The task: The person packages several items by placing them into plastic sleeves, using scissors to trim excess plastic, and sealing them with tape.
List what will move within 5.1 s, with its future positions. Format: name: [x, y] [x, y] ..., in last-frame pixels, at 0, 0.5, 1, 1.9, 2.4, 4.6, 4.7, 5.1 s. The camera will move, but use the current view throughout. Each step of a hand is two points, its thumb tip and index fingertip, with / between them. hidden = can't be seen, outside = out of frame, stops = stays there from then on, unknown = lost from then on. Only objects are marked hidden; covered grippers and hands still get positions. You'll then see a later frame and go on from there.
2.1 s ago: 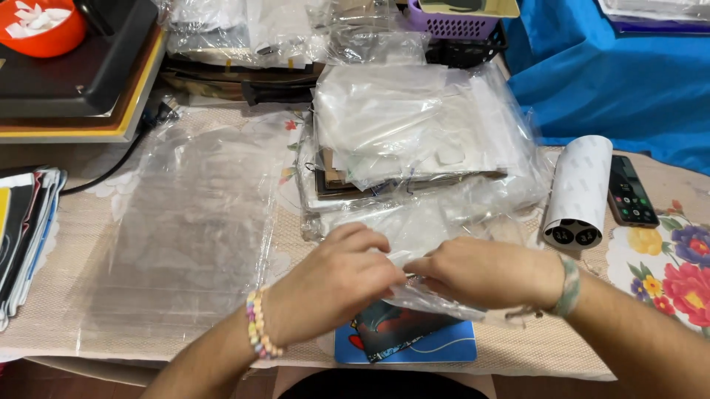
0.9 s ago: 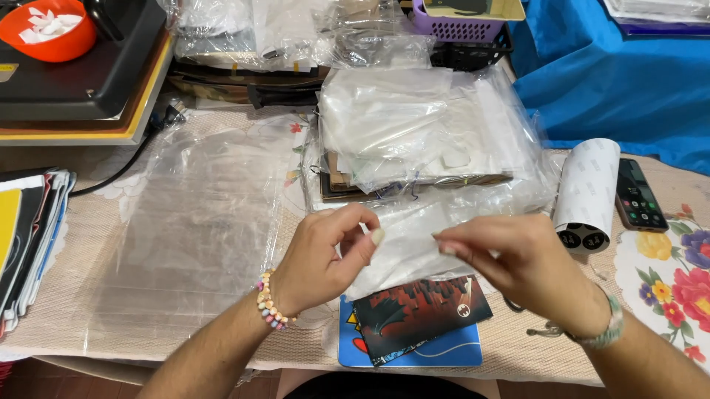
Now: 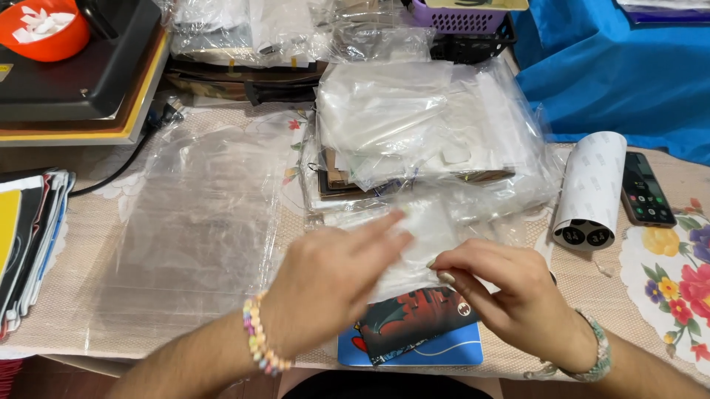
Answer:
clear plastic bag with a stack of sleeves: [408, 246] [392, 256] [408, 247] [396, 256] [404, 253] [306, 200] [248, 203] [195, 187]
left hand: [380, 268]/[406, 240] [456, 374]/[463, 370] [427, 286]/[426, 288] [354, 285]/[359, 240] [347, 284]/[355, 246] [240, 129]/[241, 113] [162, 78]/[182, 101] [134, 136]/[151, 137]
right hand: [447, 273]/[438, 269] [379, 285]/[377, 222] [381, 279]/[368, 239] [413, 287]/[390, 233] [410, 295]/[411, 276] unknown

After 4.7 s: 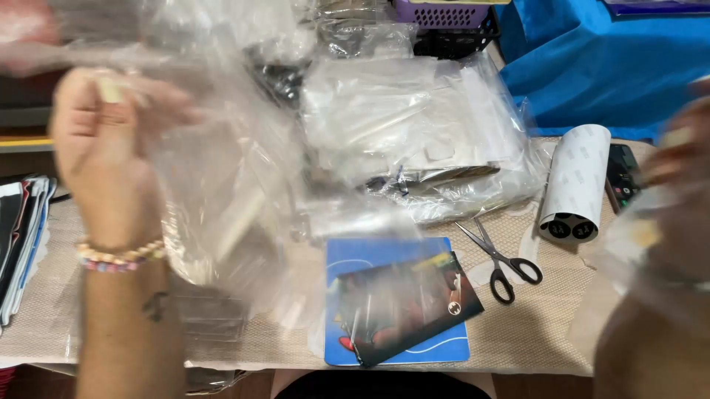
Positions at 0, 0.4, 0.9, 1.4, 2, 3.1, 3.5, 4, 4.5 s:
clear plastic bag with a stack of sleeves: [222, 205] [177, 189] [168, 211] stops
single clear plastic sleeve: hidden [429, 226] [407, 184] [366, 206] [353, 202] [368, 193] [373, 196] [376, 206] [374, 217]
Batman card with red-black and white sides: [410, 313] [410, 313] [410, 313] [404, 313] [409, 295] [437, 143] [460, 147] [604, 128] [440, 159]
left hand: [125, 79]/[148, 103] [111, 139]/[128, 139] [383, 191]/[342, 107] [376, 138]/[371, 117] [369, 126]/[375, 117] [373, 128]/[391, 116] [376, 129]/[385, 120] [397, 150]/[399, 139] [391, 143]/[403, 134]

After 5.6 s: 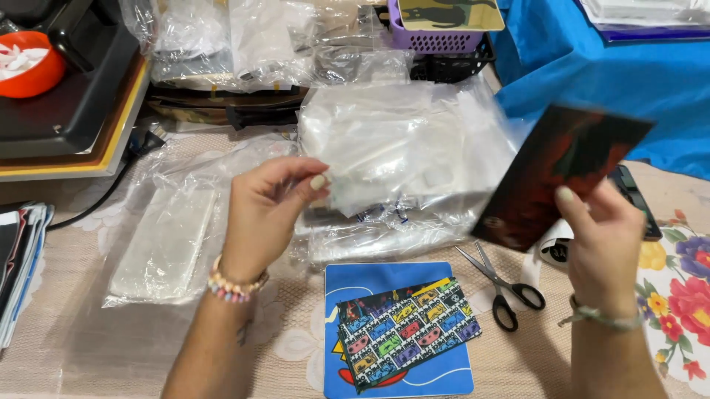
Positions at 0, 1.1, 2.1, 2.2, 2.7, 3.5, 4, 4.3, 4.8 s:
single clear plastic sleeve: [349, 222] [401, 248] [397, 287] [402, 291] [411, 299] [399, 297] [401, 275] [402, 253] [412, 216]
Batman card with red-black and white sides: [557, 177] [412, 264] [588, 249] [603, 250] [556, 229] [486, 214] [417, 236] [404, 242] [419, 218]
left hand: [325, 185]/[331, 173] [393, 221]/[398, 213] [407, 253]/[398, 245] [412, 264]/[401, 254] [414, 279]/[405, 269] [415, 263]/[415, 241] [406, 217]/[400, 194] [411, 201]/[401, 181] [388, 230]/[374, 180]
right hand: [564, 190]/[561, 177] [431, 271]/[428, 255] [660, 239]/[630, 211] [675, 241]/[671, 215] [613, 225]/[607, 212] [459, 251]/[477, 224] [447, 231]/[464, 200] [438, 224]/[437, 212] [460, 156]/[469, 156]

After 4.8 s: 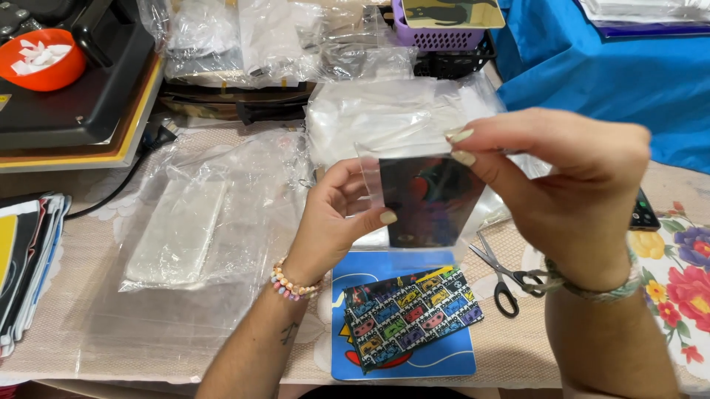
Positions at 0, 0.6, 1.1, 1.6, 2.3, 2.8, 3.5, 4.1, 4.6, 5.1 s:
single clear plastic sleeve: [419, 199] [445, 156] [417, 156] [408, 180] [433, 200] [412, 197] [400, 197] [412, 213] [409, 215] [428, 237]
Batman card with red-black and white sides: [426, 202] [433, 208] [398, 231] [401, 242] [430, 211] [405, 198] [400, 195] [412, 210] [412, 213] [422, 237]
left hand: [395, 215]/[382, 169] [382, 211]/[369, 163] [394, 216]/[389, 167] [398, 185]/[396, 168] [402, 217]/[417, 211] [391, 219]/[391, 184] [378, 220]/[358, 177] [348, 195]/[355, 195] [336, 192]/[350, 191] [440, 217]/[437, 214]
right hand: [465, 139]/[473, 138] [531, 57]/[554, 70] [491, 66]/[564, 21] [441, 191]/[433, 156] [477, 153]/[469, 164] [460, 240]/[453, 226] [455, 226]/[446, 218] [468, 220]/[456, 216] [474, 220]/[460, 216] [452, 245]/[441, 232]

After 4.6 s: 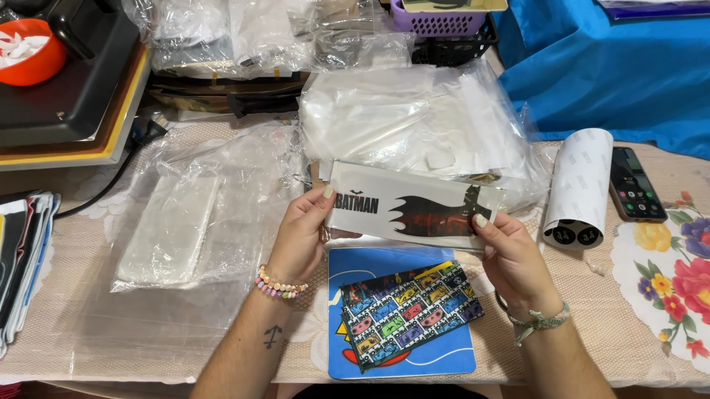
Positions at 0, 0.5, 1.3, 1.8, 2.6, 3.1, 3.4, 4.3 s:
single clear plastic sleeve: [408, 211] [427, 234] [449, 250] [433, 217] [411, 274] [389, 280] [398, 278] [406, 263]
Batman card with red-black and white sides: [410, 208] [421, 234] [449, 250] [436, 215] [413, 280] [400, 288] [403, 286] [406, 263]
left hand: [331, 188]/[347, 186] [440, 213]/[437, 210] [429, 243]/[449, 231] [381, 222]/[361, 178] [411, 329]/[415, 310] [397, 312]/[412, 296] [416, 306]/[420, 297] [375, 259]/[370, 245]
right hand: [475, 215]/[461, 210] [453, 241]/[441, 228] [430, 261]/[432, 230] [478, 228]/[471, 220] [447, 315]/[434, 306] [446, 304]/[426, 304] [444, 312]/[433, 298] [443, 267]/[440, 254]

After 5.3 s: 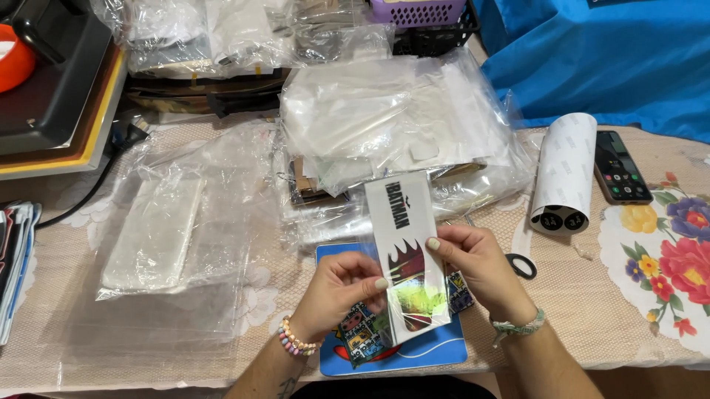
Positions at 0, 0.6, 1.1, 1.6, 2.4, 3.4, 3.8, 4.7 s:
single clear plastic sleeve: [407, 257] [408, 259] [383, 269] [363, 274] [397, 223] [431, 220] [419, 272] [560, 241]
Batman card with red-black and white sides: [407, 257] [408, 259] [383, 269] [363, 277] [397, 223] [431, 220] [419, 272] [560, 241]
white roll of black round stickers: [565, 173] [565, 173] [565, 173] [565, 173] [565, 173] [565, 173] [565, 173] [592, 152]
left hand: [388, 282]/[383, 280] [374, 252]/[382, 256] [377, 243]/[378, 268] [377, 241]/[363, 260] [386, 222]/[397, 212] [363, 238]/[357, 214] [390, 267]/[388, 253] [363, 249]/[362, 246]
right hand: [430, 242]/[418, 237] [434, 247]/[423, 241] [435, 224]/[450, 175] [424, 237]/[409, 212] [441, 221]/[433, 213] [446, 229]/[442, 223] [435, 261]/[420, 243] [567, 219]/[564, 202]

